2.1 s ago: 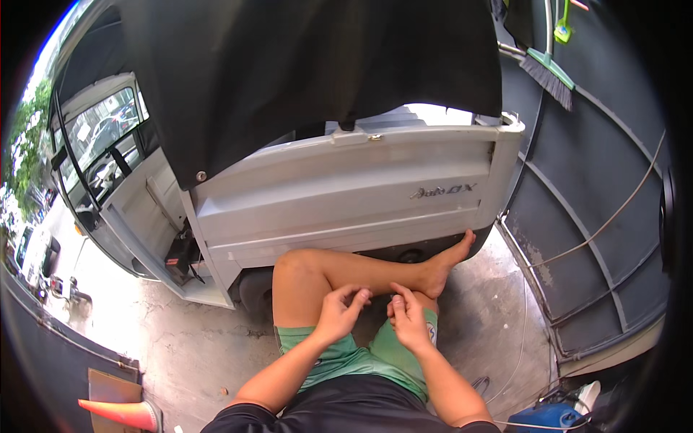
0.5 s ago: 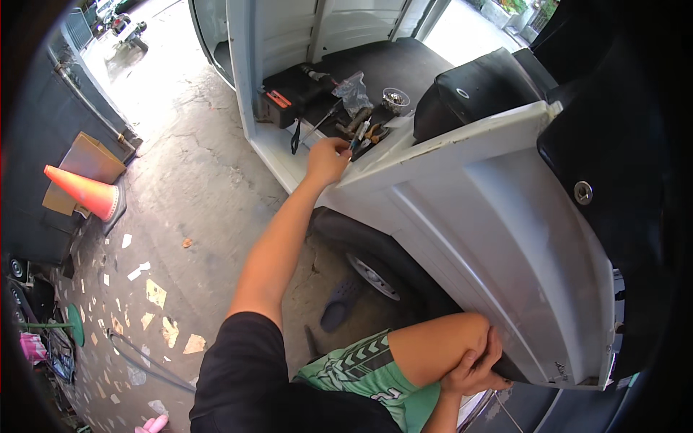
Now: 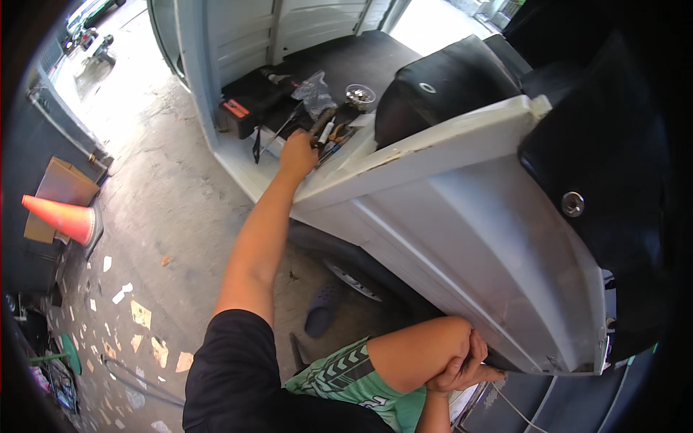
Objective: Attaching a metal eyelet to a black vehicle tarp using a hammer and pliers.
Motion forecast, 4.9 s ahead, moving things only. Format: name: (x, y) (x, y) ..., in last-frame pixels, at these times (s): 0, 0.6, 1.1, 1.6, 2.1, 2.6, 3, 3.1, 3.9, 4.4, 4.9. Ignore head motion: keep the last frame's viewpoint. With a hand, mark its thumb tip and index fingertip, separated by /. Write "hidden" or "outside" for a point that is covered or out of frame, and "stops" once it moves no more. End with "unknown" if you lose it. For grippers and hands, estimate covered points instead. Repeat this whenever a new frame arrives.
black vehicle tarp: (612, 195) (612, 195) (612, 195) (612, 195) (612, 195) (625, 180) (623, 196) (623, 198) (614, 207) (614, 204) (621, 188)
metal eyelet: hidden hidden hidden (516, 385) (545, 380) (559, 391) (618, 358) (618, 357) (612, 349) (613, 334) (611, 330)
left hand: (317, 148)/(315, 140) (318, 140)/(318, 136) (290, 197)/(292, 189) (510, 384)/(509, 376) (594, 323)/(597, 296) (627, 318)/(619, 261) (621, 327)/(618, 324) (619, 332)/(617, 333) (617, 333)/(617, 332) (615, 336)/(618, 324) (613, 327)/(614, 317)
right hand: (457, 359)/(475, 335) (435, 342)/(457, 327) (452, 341)/(467, 323) (516, 393)/(532, 384) (543, 387)/(547, 376) (559, 395)/(562, 387) (618, 366)/(621, 355) (618, 363)/(621, 353) (614, 352)/(616, 346) (612, 340)/(607, 342) (614, 342)/(609, 330)

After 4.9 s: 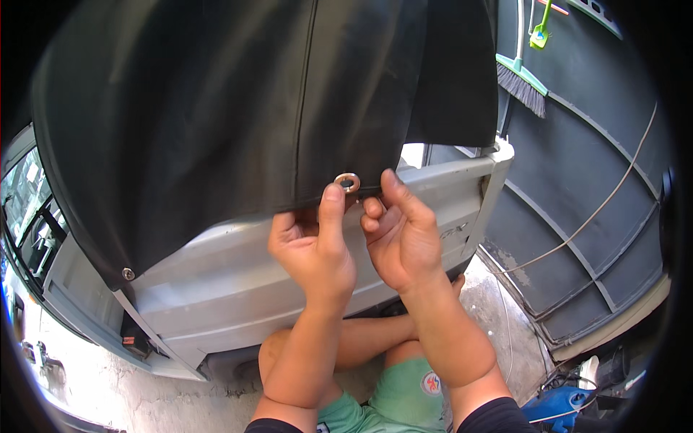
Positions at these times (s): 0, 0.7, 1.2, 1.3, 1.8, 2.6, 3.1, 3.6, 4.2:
metal eyelet: (346, 183) (351, 184) (366, 185) (363, 184) (360, 186) (366, 190) (366, 189) (356, 184) (355, 187)
left hand: (332, 185)/(327, 176) (335, 185)/(343, 181) (360, 186)/(356, 174) (358, 185)/(351, 171) (357, 189)/(357, 176) (361, 193)/(357, 178) (362, 195)/(357, 180) (345, 181)/(343, 167) (336, 181)/(338, 169)
right hand: (392, 167)/(384, 169) (373, 181)/(370, 182) (380, 187)/(381, 185) (379, 182)/(380, 184) (377, 183)/(380, 182) (379, 195)/(375, 173) (376, 193)/(379, 174) (400, 177)/(385, 184) (397, 179)/(386, 179)

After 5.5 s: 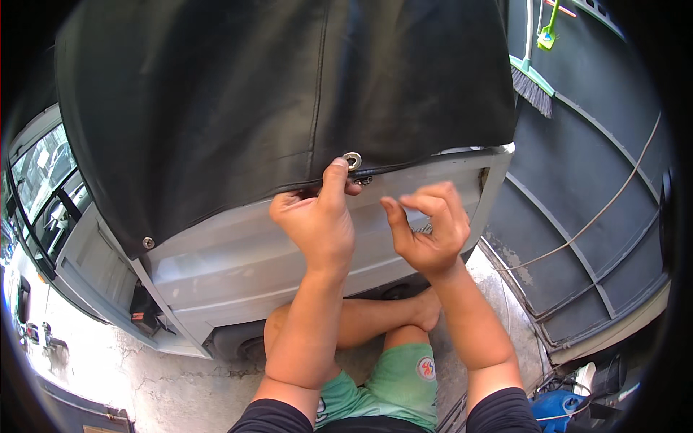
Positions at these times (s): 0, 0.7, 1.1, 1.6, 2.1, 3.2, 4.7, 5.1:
black vehicle tarp: (281, 92) (273, 92) (279, 108) (280, 118) (274, 120) (278, 99) (295, 112) (298, 118)
metal eyelet: (351, 161) (338, 159) (344, 156) (349, 157) (350, 161) (351, 171) (362, 172) (360, 165)
left hand: (338, 156)/(337, 158) (323, 156)/(324, 153) (333, 170)/(330, 154) (341, 172)/(335, 157) (342, 174)/(329, 160) (344, 175)/(337, 168) (359, 175)/(350, 167) (353, 165)/(346, 160)
right hand: (393, 195)/(404, 187) (353, 164)/(344, 140) (359, 162)/(351, 145) (363, 158)/(355, 143) (364, 161)/(359, 147) (366, 166)/(365, 170) (369, 176)/(365, 174) (368, 170)/(369, 165)

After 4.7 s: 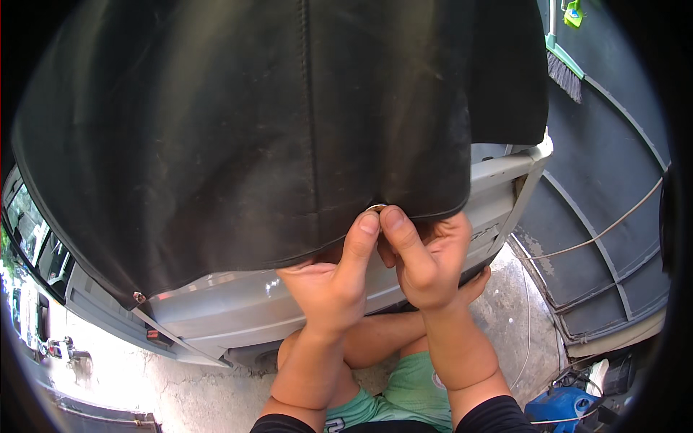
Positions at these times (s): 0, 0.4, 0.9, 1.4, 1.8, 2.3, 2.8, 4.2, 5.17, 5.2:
black vehicle tarp: (276, 130) (283, 136) (275, 124) (238, 107) (245, 106) (241, 109) (245, 107) (185, 170) (187, 151) (184, 148)
metal eyelet: (377, 210) (374, 197) (362, 194) (329, 191) (323, 188) (328, 184) hidden hidden hidden hidden
left hand: (373, 215)/(360, 203) (365, 196)/(354, 189) (353, 198)/(340, 189) (312, 184)/(306, 177) (313, 186)/(306, 179) (310, 224)/(303, 209) (314, 169)/(314, 155) (319, 138)/(311, 148) stops
right hand: (386, 215)/(381, 210) (385, 203)/(387, 198) (373, 198)/(376, 201) (376, 201)/(344, 188) (359, 204)/(345, 187) (365, 194)/(353, 176) (367, 161)/(357, 157) (341, 144)/(357, 137) (350, 139)/(361, 122) (353, 139)/(362, 122)

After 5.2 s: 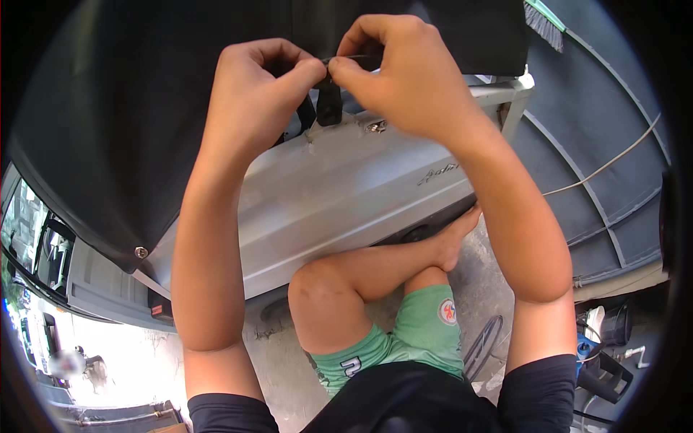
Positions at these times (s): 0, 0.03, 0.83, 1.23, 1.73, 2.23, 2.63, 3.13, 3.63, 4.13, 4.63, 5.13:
black vehicle tarp: (184, 87) (181, 84) (185, 96) (188, 105) (193, 92) (185, 88) (192, 92) (193, 82) (193, 83) (189, 92) stops
left hand: (316, 62)/(310, 71) (317, 63)/(310, 72) (320, 85)/(309, 56) (325, 81)/(315, 54) (325, 84)/(318, 61) (311, 83)/(314, 63) (312, 74)/(324, 57) (322, 74)/(315, 61) (332, 74)/(316, 60) stops
right hand: (344, 59)/(353, 47) (347, 59)/(353, 48) (349, 74)/(342, 48) (351, 72)/(347, 46) (354, 75)/(355, 49) (341, 75)/(347, 50) (344, 71)/(348, 50) (362, 64)/(347, 47) (367, 69)/(351, 41) (359, 79)/(337, 49) (358, 78)/(345, 53) (361, 74)/(352, 48)

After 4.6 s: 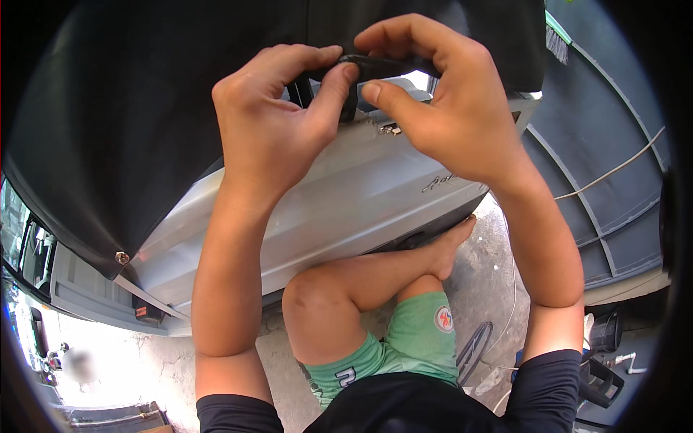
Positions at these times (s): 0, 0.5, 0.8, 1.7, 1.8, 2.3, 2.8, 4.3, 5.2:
black vehicle tarp: (184, 76) (186, 79) (190, 72) (187, 65) (185, 71) (188, 85) (165, 79) (213, 23) (206, 36)
left hand: (345, 68)/(335, 54) (349, 70)/(336, 53) (343, 67)/(330, 53) (333, 69)/(325, 63) (333, 63)/(328, 58) (338, 58)/(330, 63) (347, 70)/(336, 68) (362, 67)/(342, 40) (129, 232)/(132, 225)
right hand: (379, 73)/(367, 44) (381, 70)/(373, 41) (379, 66)/(387, 38) (364, 60)/(367, 45) (363, 59)/(366, 45) (362, 50)/(375, 43) (370, 56)/(377, 51) (448, 49)/(435, 34) (374, 73)/(359, 57)

